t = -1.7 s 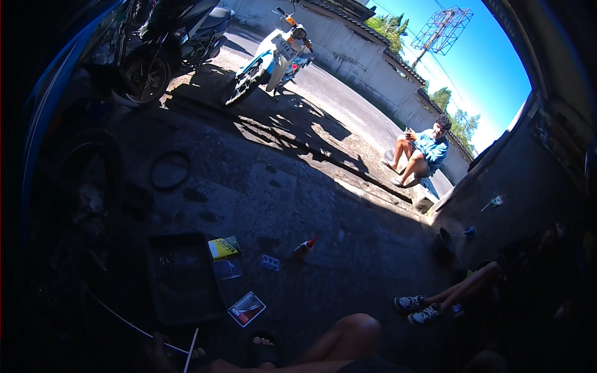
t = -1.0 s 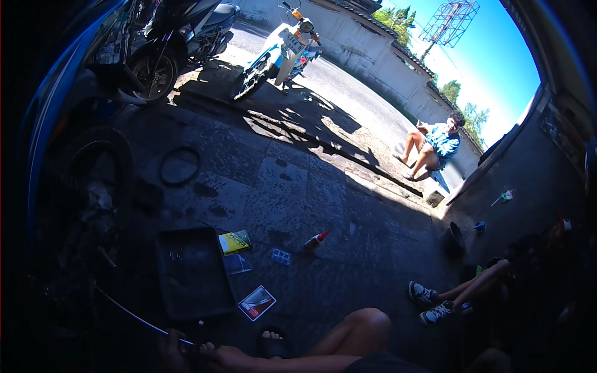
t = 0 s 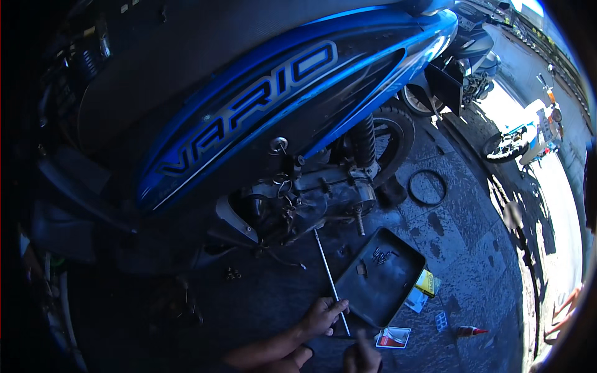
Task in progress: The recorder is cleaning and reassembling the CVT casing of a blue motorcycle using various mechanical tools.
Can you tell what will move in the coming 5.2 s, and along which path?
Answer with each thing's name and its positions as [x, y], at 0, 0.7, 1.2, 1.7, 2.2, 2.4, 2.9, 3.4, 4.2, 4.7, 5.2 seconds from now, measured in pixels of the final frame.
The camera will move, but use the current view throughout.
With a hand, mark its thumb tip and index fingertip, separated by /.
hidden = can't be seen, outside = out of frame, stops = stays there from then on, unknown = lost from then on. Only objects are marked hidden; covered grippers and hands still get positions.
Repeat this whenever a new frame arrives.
T-handle socket wrench: [332, 284] [332, 283] [333, 284] [334, 279] [338, 277] [339, 277] [344, 280] [330, 285] [341, 286] [350, 276] [349, 280]
left hand: [346, 301]/[346, 312] [342, 294]/[343, 300] [340, 286]/[343, 293] [229, 250]/[241, 239] [238, 233]/[241, 226] [237, 232]/[240, 226] [240, 232]/[242, 227] [331, 287]/[339, 294] [347, 320]/[354, 310] [384, 368]/[388, 340] outside/[399, 353]
right hand: [342, 356]/[345, 338] [348, 343]/[351, 337] [362, 324]/[349, 335] [350, 319]/[343, 320] [356, 320]/[355, 322] [366, 315]/[358, 320] [368, 310]/[354, 316] [368, 314]/[337, 314] [330, 323]/[346, 305] [321, 324]/[336, 315] [370, 341]/[374, 342]

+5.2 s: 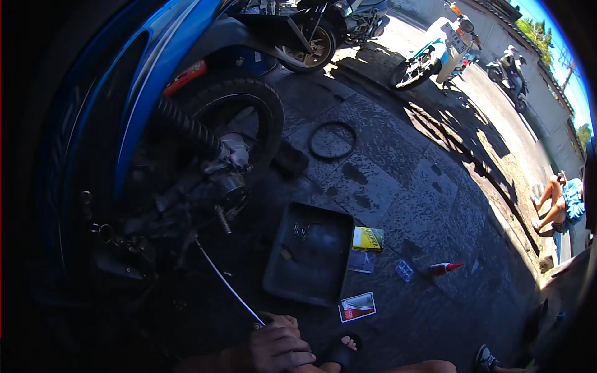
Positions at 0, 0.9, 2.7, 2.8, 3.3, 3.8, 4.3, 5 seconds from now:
T-handle socket wrench: [230, 288] [359, 289] [281, 312] [274, 312] [256, 312] [226, 292] stops
small metal casing bolt: hidden hidden [227, 259] [218, 260] [193, 251] [170, 230] stops
left hand: outside/[314, 358] [266, 276]/[261, 272] [227, 261]/[235, 265] [220, 262]/[226, 266] [192, 256]/[203, 256] [178, 243]/[179, 232] [176, 239]/[181, 231] [181, 245]/[185, 235]
right hand: [297, 340]/[300, 341] [381, 327]/[382, 327] [326, 346]/[331, 349] [321, 349]/[325, 350] [307, 357]/[309, 353] [268, 338]/[274, 333] [261, 332]/[260, 321] [258, 333]/[260, 327]

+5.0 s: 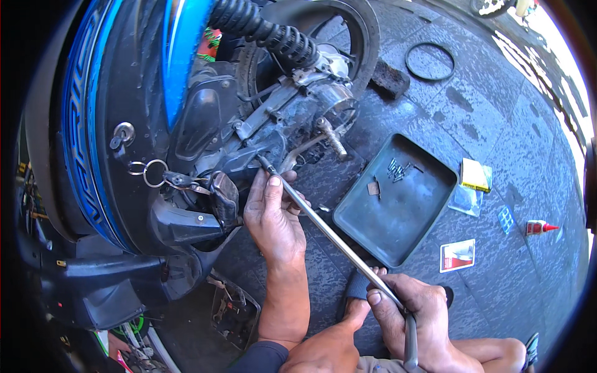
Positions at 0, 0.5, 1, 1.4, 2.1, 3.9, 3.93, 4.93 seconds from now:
T-handle socket wrench: [338, 241] [333, 242] [321, 240] [320, 225] [322, 221] [321, 249] [317, 249] [457, 258]
left hand: [273, 177]/[277, 165] [288, 200]/[291, 188] [275, 190]/[272, 178] [361, 256]/[376, 268] [350, 241]/[357, 248] [302, 282]/[306, 215] [320, 323]/[319, 232] [401, 172]/[395, 161]
right hand: [374, 295]/[376, 286] [362, 285]/[358, 282] [350, 288]/[351, 281] [359, 275]/[345, 293] [383, 307]/[381, 306] [338, 249]/[350, 229] [334, 250]/[347, 232] [469, 304]/[467, 302]

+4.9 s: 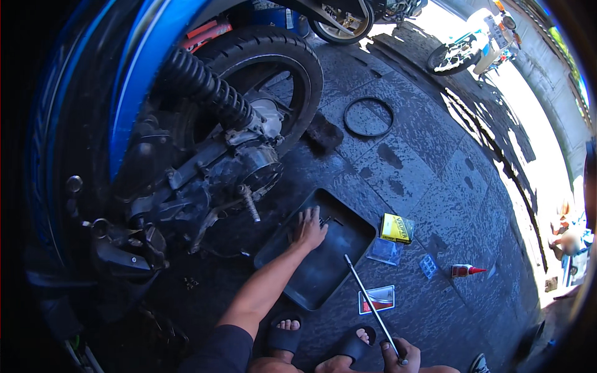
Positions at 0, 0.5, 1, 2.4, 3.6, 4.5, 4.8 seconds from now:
T-handle socket wrench: [371, 305] [365, 296] [371, 298] [323, 299] [277, 245] [272, 245] [271, 243]
bunch of dark bolts: [320, 222] [321, 234] [322, 246] [285, 256] stops
left hand: [322, 223]/[318, 212] [322, 223]/[320, 221] [323, 236]/[322, 232] [274, 253]/[278, 258] [233, 198]/[235, 189] [306, 278]/[315, 287] [301, 268]/[310, 277]
right hand: [386, 344]/[385, 341] [381, 336]/[380, 333] [384, 337]/[383, 333] [357, 345]/[356, 342] [328, 311]/[335, 308] [340, 322]/[335, 300] [333, 333]/[336, 324]

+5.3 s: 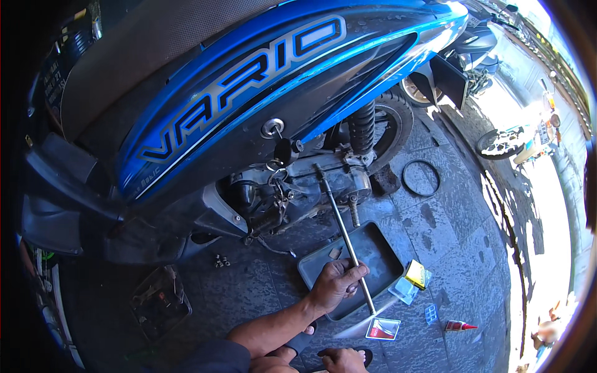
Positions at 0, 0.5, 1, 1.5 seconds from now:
T-handle socket wrench: [349, 244] [347, 241] [342, 253] [337, 240]
left hand: [363, 268]/[367, 271] [358, 261]/[364, 267] [345, 254]/[349, 261] [333, 246]/[334, 252]
right hand: [325, 357]/[324, 353] [325, 357]/[325, 351] [359, 331]/[369, 321] [347, 309]/[378, 282]

